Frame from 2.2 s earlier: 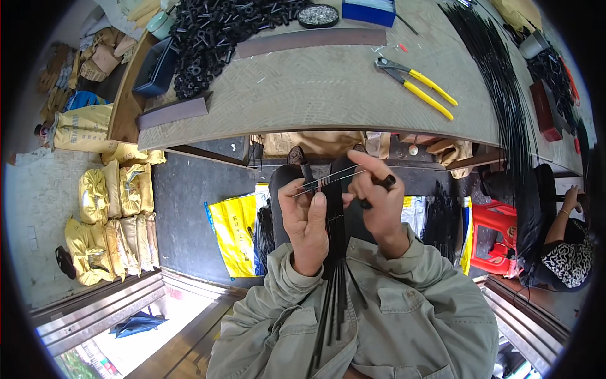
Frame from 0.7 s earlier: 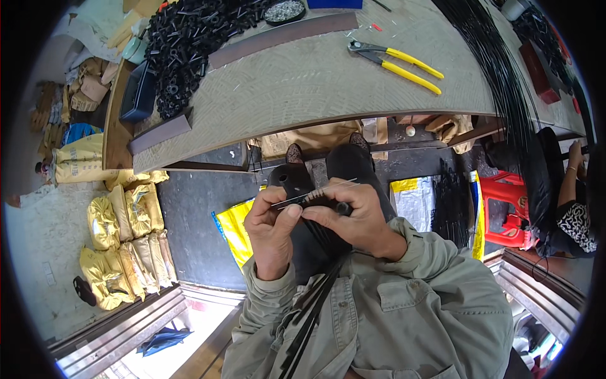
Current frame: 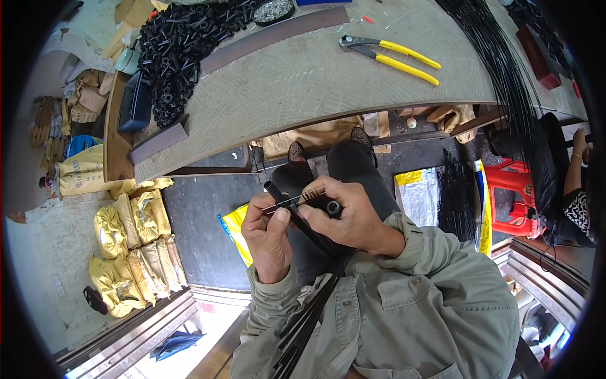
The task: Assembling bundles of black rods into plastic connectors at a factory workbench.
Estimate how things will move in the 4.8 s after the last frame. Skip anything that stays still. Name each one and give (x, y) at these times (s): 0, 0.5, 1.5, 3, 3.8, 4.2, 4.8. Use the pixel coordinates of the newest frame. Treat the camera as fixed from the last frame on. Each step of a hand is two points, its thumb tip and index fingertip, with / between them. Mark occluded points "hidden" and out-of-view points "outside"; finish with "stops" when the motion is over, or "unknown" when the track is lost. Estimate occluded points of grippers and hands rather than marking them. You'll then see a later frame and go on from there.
bundle of black rods threaded with wire: (336, 258) (333, 261) (333, 252) (328, 258) (335, 262) (337, 263) (291, 219)
black plastic tube connector: (332, 208) (328, 206) (297, 164) (294, 164) (250, 193) (248, 199) (275, 176)
left hand: (277, 211)/(272, 201) (274, 218)/(278, 203) (318, 201)/(317, 179) (305, 211)/(300, 188) (267, 229)/(278, 197) (267, 233)/(273, 194) (266, 234)/(278, 186)
right hand: (302, 214)/(306, 203) (297, 222)/(300, 210) (287, 137)/(285, 144) (296, 191)/(265, 141) (298, 221)/(294, 215) (292, 223)/(289, 217) (303, 220)/(301, 212)

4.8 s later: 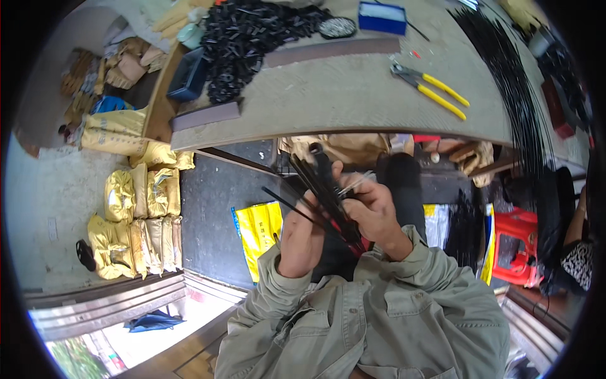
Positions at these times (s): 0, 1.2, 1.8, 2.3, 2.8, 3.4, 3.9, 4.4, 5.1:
bundle of black rods threaded with wire: (327, 204) (271, 220) (259, 221) (260, 224) (260, 224) (262, 224) (258, 232) (261, 247) (285, 245)
black plastic tube connector: (322, 163) (264, 194) (251, 199) (253, 200) (253, 206) (257, 210) (254, 222) (260, 240) (294, 233)
left hand: (306, 208)/(320, 174) (274, 220)/(266, 202) (265, 216)/(262, 202) (264, 220)/(265, 203) (258, 223)/(271, 205) (265, 227)/(276, 206) (263, 239)/(282, 217) (273, 253)/(289, 228) (339, 235)/(316, 217)
right hand: (337, 207)/(336, 201) (293, 217)/(295, 213) (288, 224)/(291, 216) (288, 221)/(292, 218) (288, 229)/(292, 218) (295, 225)/(297, 219) (291, 234)/(302, 223) (298, 243)/(304, 222) (319, 234)/(319, 213)

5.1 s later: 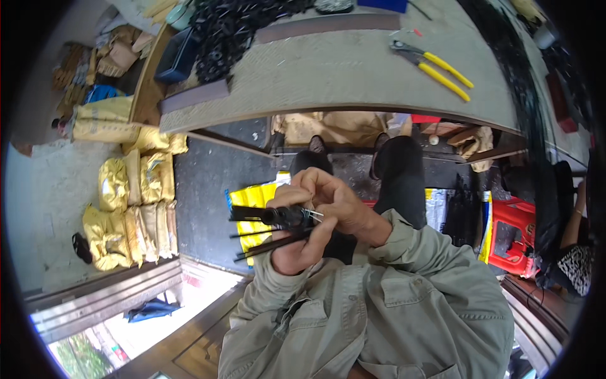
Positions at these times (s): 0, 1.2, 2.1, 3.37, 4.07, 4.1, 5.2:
bundle of black rods threaded with wire: (275, 230) (305, 203) (321, 201) (333, 256) (313, 235) (311, 235) (257, 237)
black plastic tube connector: (284, 217) (319, 202) (330, 202) (351, 244) (326, 221) (324, 220) (275, 224)
yellow-handled cutting pliers: (431, 66) (440, 54) (386, 194) (408, 250) (380, 199) (380, 198) (337, 189)
left hand: (333, 220)/(308, 200) (339, 202)/(333, 198) (339, 205)/(330, 190) (357, 267)/(371, 222) (352, 241)/(345, 192) (351, 241)/(343, 191) (321, 219)/(279, 163)
right hand: (312, 219)/(312, 195) (438, 79)/(439, 73) (402, 175)/(395, 173) (431, 260)/(415, 238) (418, 199)/(387, 170) (416, 199)/(385, 170) (363, 185)/(358, 175)

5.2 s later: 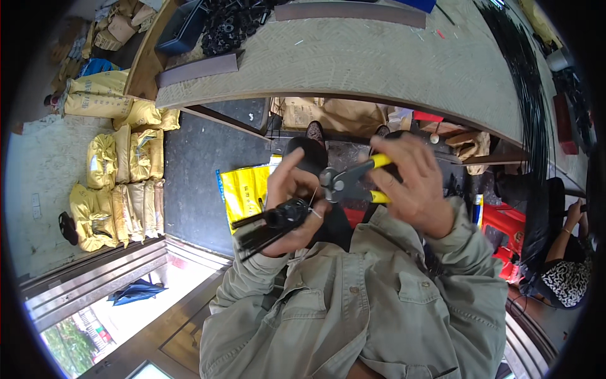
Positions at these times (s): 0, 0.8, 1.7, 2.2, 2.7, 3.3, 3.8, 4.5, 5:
bundle of black rods threaded with wire: (265, 227) (259, 231) (268, 228) (269, 196) (261, 162) (253, 179) (277, 172) (282, 187) (261, 175)
black plastic tube connector: (286, 214) (288, 220) (292, 211) (301, 186) (287, 140) (273, 157) (246, 146) (295, 174) (268, 160)
yellow-handled cutting pliers: (358, 182) (353, 212) (361, 197) (373, 195) (333, 204) (355, 181) (375, 138) outside outside
left hand: (335, 212)/(296, 148) (326, 230)/(318, 173) (331, 236)/(326, 184) (269, 210)/(322, 168) (266, 160)/(315, 153) (254, 189)/(307, 166) (242, 164)/(290, 140) (292, 183)/(324, 165) (265, 169)/(300, 153)
right hand: (379, 180)/(377, 170) (389, 217)/(379, 200) (396, 199)/(380, 175) (393, 209)/(386, 191) (360, 234)/(345, 246) (375, 204)/(374, 186) (363, 153)/(374, 138) outside (355, 10)/(357, 9)

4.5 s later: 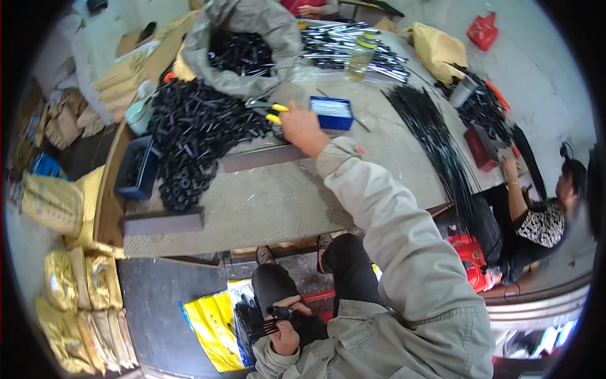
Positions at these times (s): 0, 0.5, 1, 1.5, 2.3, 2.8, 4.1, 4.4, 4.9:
bundle of black rods threaded with wire: (273, 324) (255, 321) (310, 337) (289, 338) hidden hidden hidden hidden hidden
black plastic tube connector: (279, 312) (257, 308) (323, 314) (299, 320) hidden hidden hidden hidden hidden
yellow-handled cutting pliers: (270, 111) (310, 141) (355, 279) (361, 295) (336, 301) (382, 287) (410, 281) (399, 287) (387, 298)
left hand: (282, 321)/(297, 297) (260, 318)/(278, 295) (327, 329)/(328, 308) (308, 326)/(315, 306) (279, 321)/(282, 302) (283, 328)/(295, 316) (297, 333)/(305, 310) (295, 336)/(303, 312) (276, 340)/(285, 321)
right hand: (288, 125)/(288, 122) (296, 165)/(296, 162) (343, 314)/(337, 310) (331, 313)/(330, 304) (309, 319)/(314, 312) (373, 290)/(367, 279) (389, 288)/(392, 278) (382, 293)/(383, 280) (375, 303)/(370, 292)

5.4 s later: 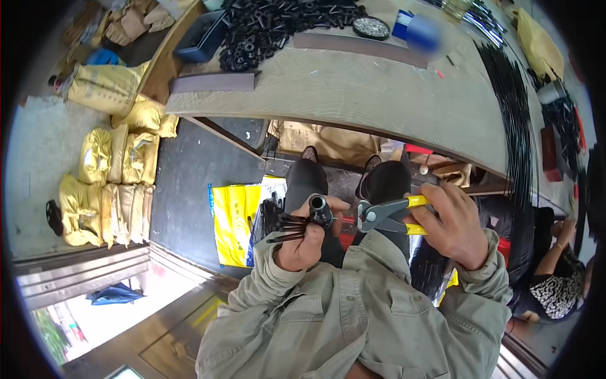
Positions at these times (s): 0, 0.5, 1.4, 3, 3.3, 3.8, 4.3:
bundle of black rods threaded with wire: (298, 226) (300, 225) (288, 216) (448, 212) (367, 213) (380, 190) (331, 177)
black plastic tube connector: (320, 209) (322, 209) (312, 200) hidden hidden hidden hidden
yellow-handled cutting pliers: (393, 216) (375, 212) (362, 207) (424, 101) stops
left hand: (323, 229)/(341, 203) (320, 230)/(342, 202) (314, 218)/(338, 188) (337, 202)/(338, 193) (364, 233)/(368, 205) (363, 196)/(366, 187) (342, 181)/(341, 170)
right hand: (414, 224)/(419, 206) (407, 209)/(395, 186) (395, 207)/(390, 195) (442, 216)/(428, 214) (335, 223)/(335, 216) (383, 195)/(372, 170) (353, 171)/(347, 165)

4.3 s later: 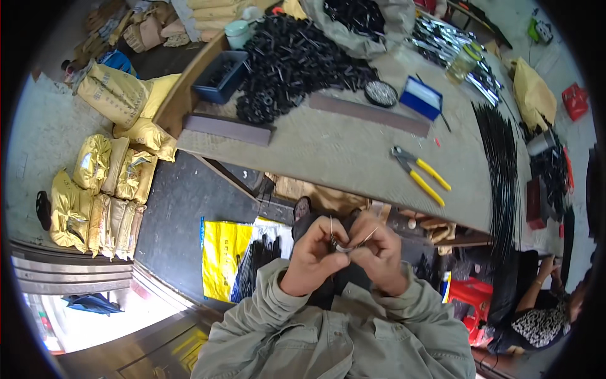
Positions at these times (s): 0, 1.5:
bundle of black rods threaded with wire: (337, 246) (379, 237)
left hand: (346, 251)/(346, 241) (392, 245)/(395, 225)
right hand: (357, 243)/(351, 235) (403, 219)/(396, 209)

